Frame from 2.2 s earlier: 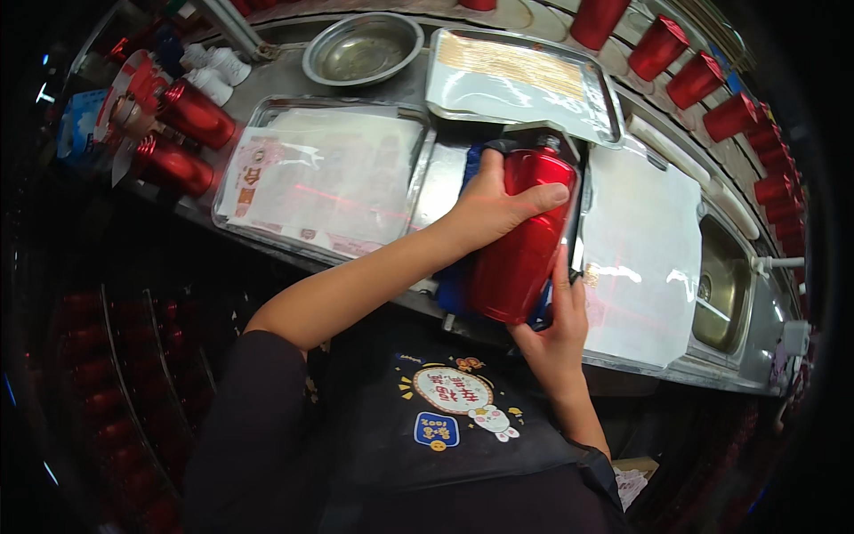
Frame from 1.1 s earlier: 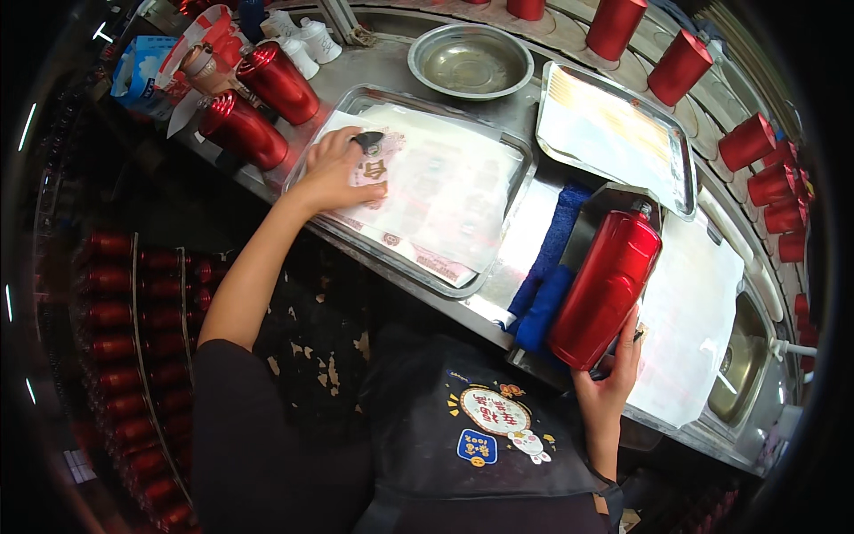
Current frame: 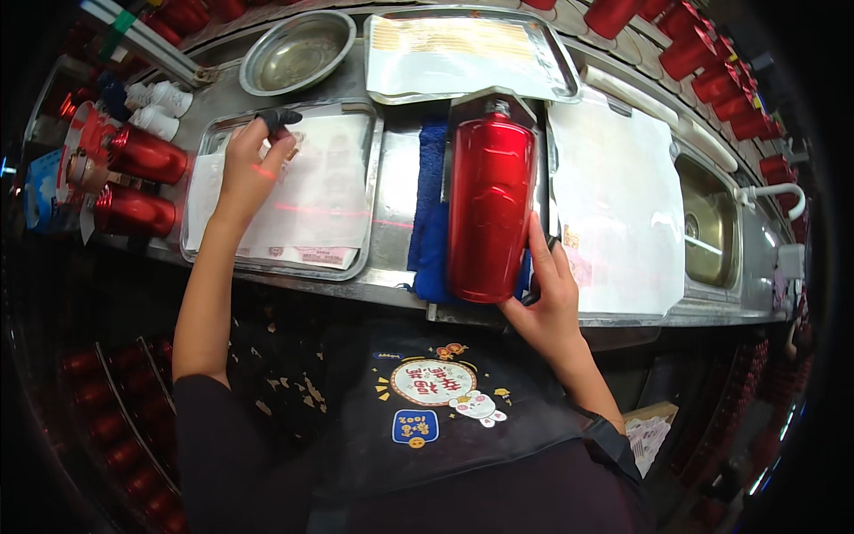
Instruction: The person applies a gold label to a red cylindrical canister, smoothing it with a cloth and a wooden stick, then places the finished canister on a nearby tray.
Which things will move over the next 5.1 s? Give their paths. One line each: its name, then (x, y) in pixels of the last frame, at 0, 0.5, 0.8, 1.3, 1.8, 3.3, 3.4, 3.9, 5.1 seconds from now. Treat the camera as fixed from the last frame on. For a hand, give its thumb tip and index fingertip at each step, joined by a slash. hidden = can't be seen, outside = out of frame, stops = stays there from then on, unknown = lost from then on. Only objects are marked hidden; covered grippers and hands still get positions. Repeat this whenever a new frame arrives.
red cylindrical bottle: (490, 207) (498, 131) (482, 202) (481, 205) (490, 207) stops
gold-lettered decal label: (291, 144) (557, 320) (514, 216) (504, 203) (500, 205) (498, 195) (499, 196) (505, 203) (496, 210)
dark blue scraper: (531, 287) (526, 298) (523, 306) (517, 319) hidden (529, 260) (527, 262) (539, 261) (537, 313)
left hand: (290, 141)/(291, 128) (506, 176)/(497, 127) (496, 129)/(488, 112) (441, 173)/(431, 142) (478, 252)/(441, 175) (496, 226)/(459, 184) (494, 224)/(457, 181) (490, 212)/(451, 195) (465, 247)/(448, 195)
right hand: (502, 290)/(534, 212) (521, 297)/(531, 214) (496, 266)/(531, 199) (505, 266)/(538, 197) (506, 246)/(523, 170) (497, 207)/(503, 136) (501, 205)/(515, 130) (521, 188)/(535, 143) (513, 258)/(527, 203)

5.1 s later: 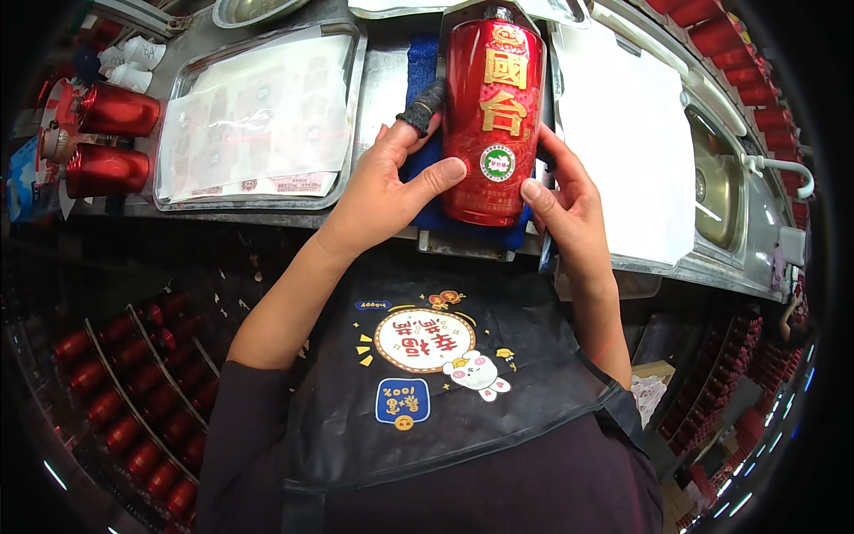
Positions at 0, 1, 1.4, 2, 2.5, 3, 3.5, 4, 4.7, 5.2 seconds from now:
gold-lettered decal label: (503, 107) (495, 108) (496, 108) (496, 104) (496, 112) (499, 119) (497, 121) (489, 117) (485, 118) (481, 101)
dark blue scraper: (546, 247) (540, 233) (552, 237) (549, 240) (544, 194) (549, 185) (541, 167) (564, 168) (542, 198) (542, 208)
left hand: (463, 166)/(442, 114) (483, 124)/(463, 89) (463, 139)/(441, 87) (466, 153)/(444, 92) (486, 120)/(460, 86) (491, 94)/(465, 65) (487, 78)/(464, 61) (490, 55)/(467, 38) (492, 90)/(458, 69) (526, 98)/(472, 45)
right hand: (518, 181)/(532, 125) (515, 141)/(528, 115) (521, 160)/(531, 119) (517, 173)/(532, 119) (525, 112)/(531, 99) (529, 101)/(534, 88) (518, 75)/(535, 71) (542, 88)/(532, 74) (520, 116)/(532, 83) (521, 127)/(530, 83)

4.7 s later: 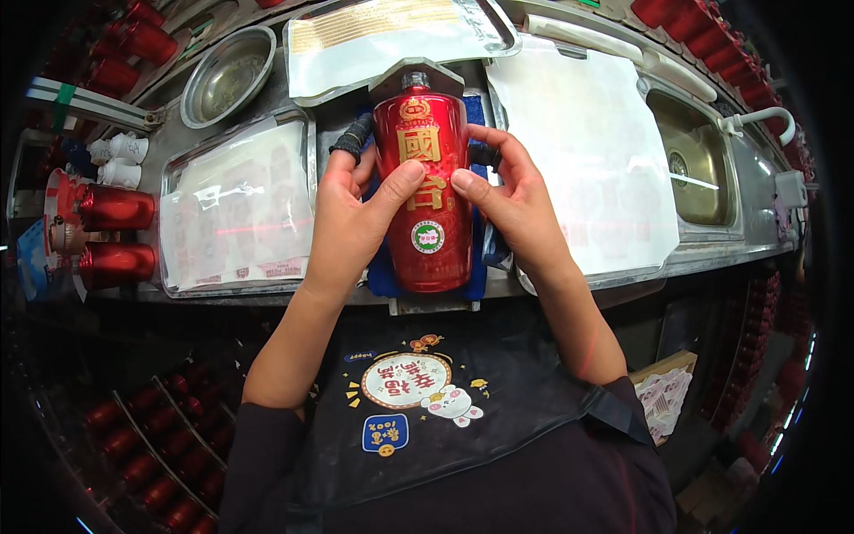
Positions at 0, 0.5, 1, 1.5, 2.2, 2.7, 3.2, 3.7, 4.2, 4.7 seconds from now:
gold-lettered decal label: (423, 184) (415, 169) (413, 170) (419, 174) (435, 184) (440, 186) (440, 184) (449, 179) (433, 175) (420, 178)
dark blue scraper: (494, 246) (495, 254) (493, 255) (525, 225) (454, 77) (476, 104) (505, 112) (438, 310) (447, 242) (507, 241)
left hand: (417, 161)/(391, 142) (451, 159)/(397, 116) (447, 156)/(393, 114) (456, 171)/(396, 146) (430, 206)/(392, 174) (438, 211)/(415, 147) (431, 181)/(431, 153) (380, 207)/(385, 166) (389, 231)/(375, 174) (410, 228)/(378, 169)
right hand: (452, 176)/(467, 131) (456, 186)/(465, 133) (451, 187)/(463, 130) (506, 149)/(484, 134) (436, 83)/(437, 54) (466, 93)/(474, 68) (489, 108)/(499, 80) (455, 299)/(438, 294) (461, 284)/(445, 270) (490, 225)/(514, 219)

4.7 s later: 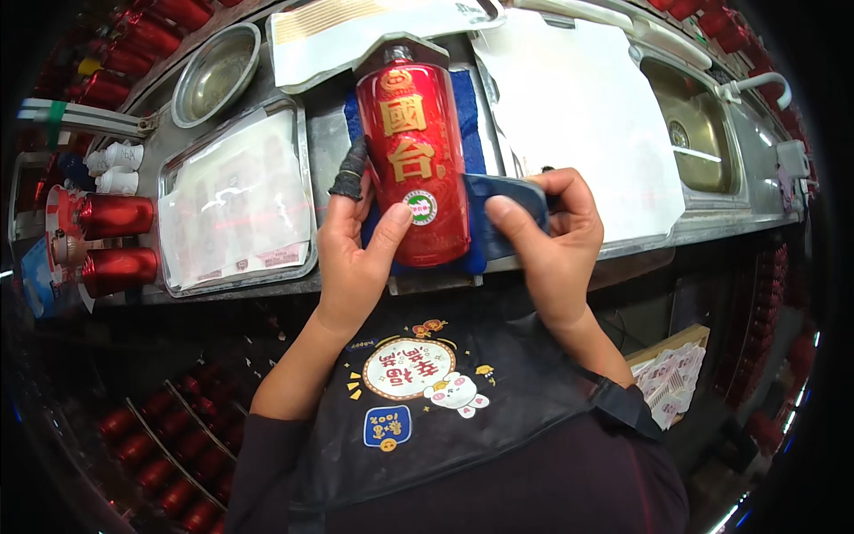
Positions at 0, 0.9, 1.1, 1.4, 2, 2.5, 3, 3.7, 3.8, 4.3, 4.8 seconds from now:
gold-lettered decal label: (411, 154) (406, 153) (406, 151) (407, 152) (406, 153) (402, 152) (427, 151) (441, 168) (445, 142) (437, 147) (425, 150)
dark blue scraper: (504, 211) (499, 156) (497, 169) (501, 160) (486, 144) (486, 103) (484, 238) (430, 261) (437, 225) (486, 160) (493, 227)
left hand: (403, 204)/(368, 148) (442, 154)/(388, 123) (439, 152)/(389, 118) (428, 154)/(385, 126) (428, 159)/(380, 115) (427, 154)/(377, 123) (438, 241)/(398, 177) (437, 238)/(374, 169) (438, 241)/(372, 168) (431, 246)/(371, 172) (451, 267)/(425, 177)
right hand: (486, 195)/(511, 187) (498, 140)/(507, 120) (503, 141)/(494, 124) (501, 146)/(505, 119) (472, 142)/(485, 108) (471, 107)/(481, 78) (470, 228)/(470, 208) (442, 255)/(423, 238) (428, 220)/(420, 194) (470, 199)/(465, 173) (473, 234)/(477, 212)

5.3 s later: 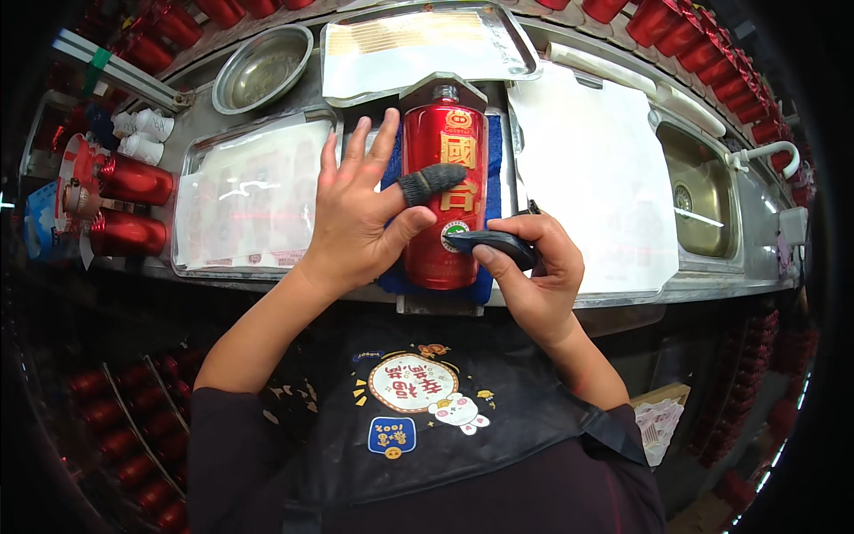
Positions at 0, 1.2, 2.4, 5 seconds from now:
gold-lettered decal label: (458, 188) (458, 181) (456, 210) hidden
dark blue scraper: (491, 246) (508, 258) (450, 158) (550, 242)
left hand: (439, 218)/(441, 180) (454, 224)/(423, 204) (364, 174)/(379, 158) (329, 59)/(311, 53)
right hand: (479, 251)/(491, 227) (492, 265)/(504, 242) (459, 188)/(454, 173) (568, 200)/(560, 212)

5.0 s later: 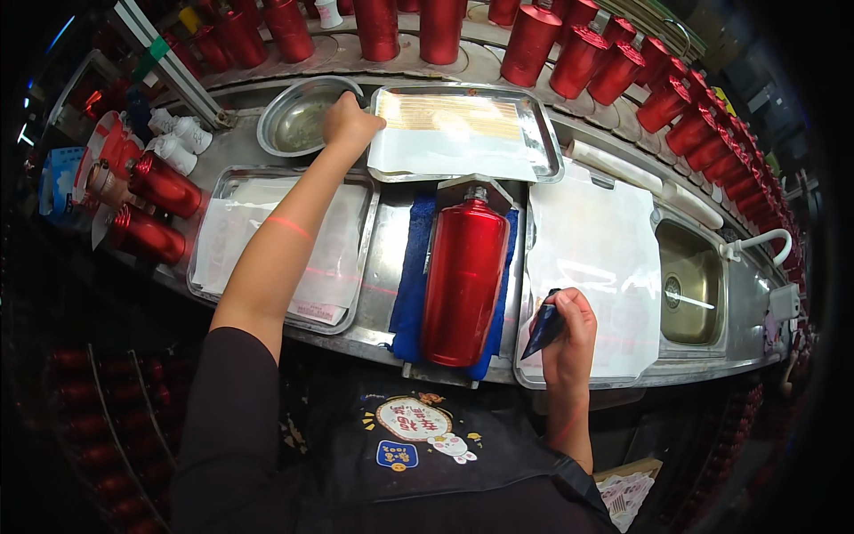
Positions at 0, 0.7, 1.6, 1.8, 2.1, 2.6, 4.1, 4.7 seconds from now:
gold-lettered decal label: hidden hidden hidden hidden hidden hidden (488, 262) (455, 254)
dark blue scraper: (543, 328) (558, 224) (529, 402) (528, 402) (528, 403) (526, 401) (513, 395) (511, 396)
thin gold strip: hidden (526, 119) (465, 350) (462, 349) (466, 350) (464, 349) (479, 348) (475, 348)
left hand: (369, 119)/(353, 108) (526, 142)/(522, 113) (427, 345)/(414, 315) (418, 338)/(406, 307) (423, 341)/(406, 303) (420, 352)/(411, 331) (444, 354)/(442, 355) (451, 349)/(444, 351)
right hand: (564, 293)/(556, 303) (540, 183)/(529, 141) (503, 352)/(508, 357) (504, 352)/(509, 357) (506, 353)/(510, 358) (504, 351)/(509, 356) (490, 350)/(496, 352) (486, 351)/(494, 354)

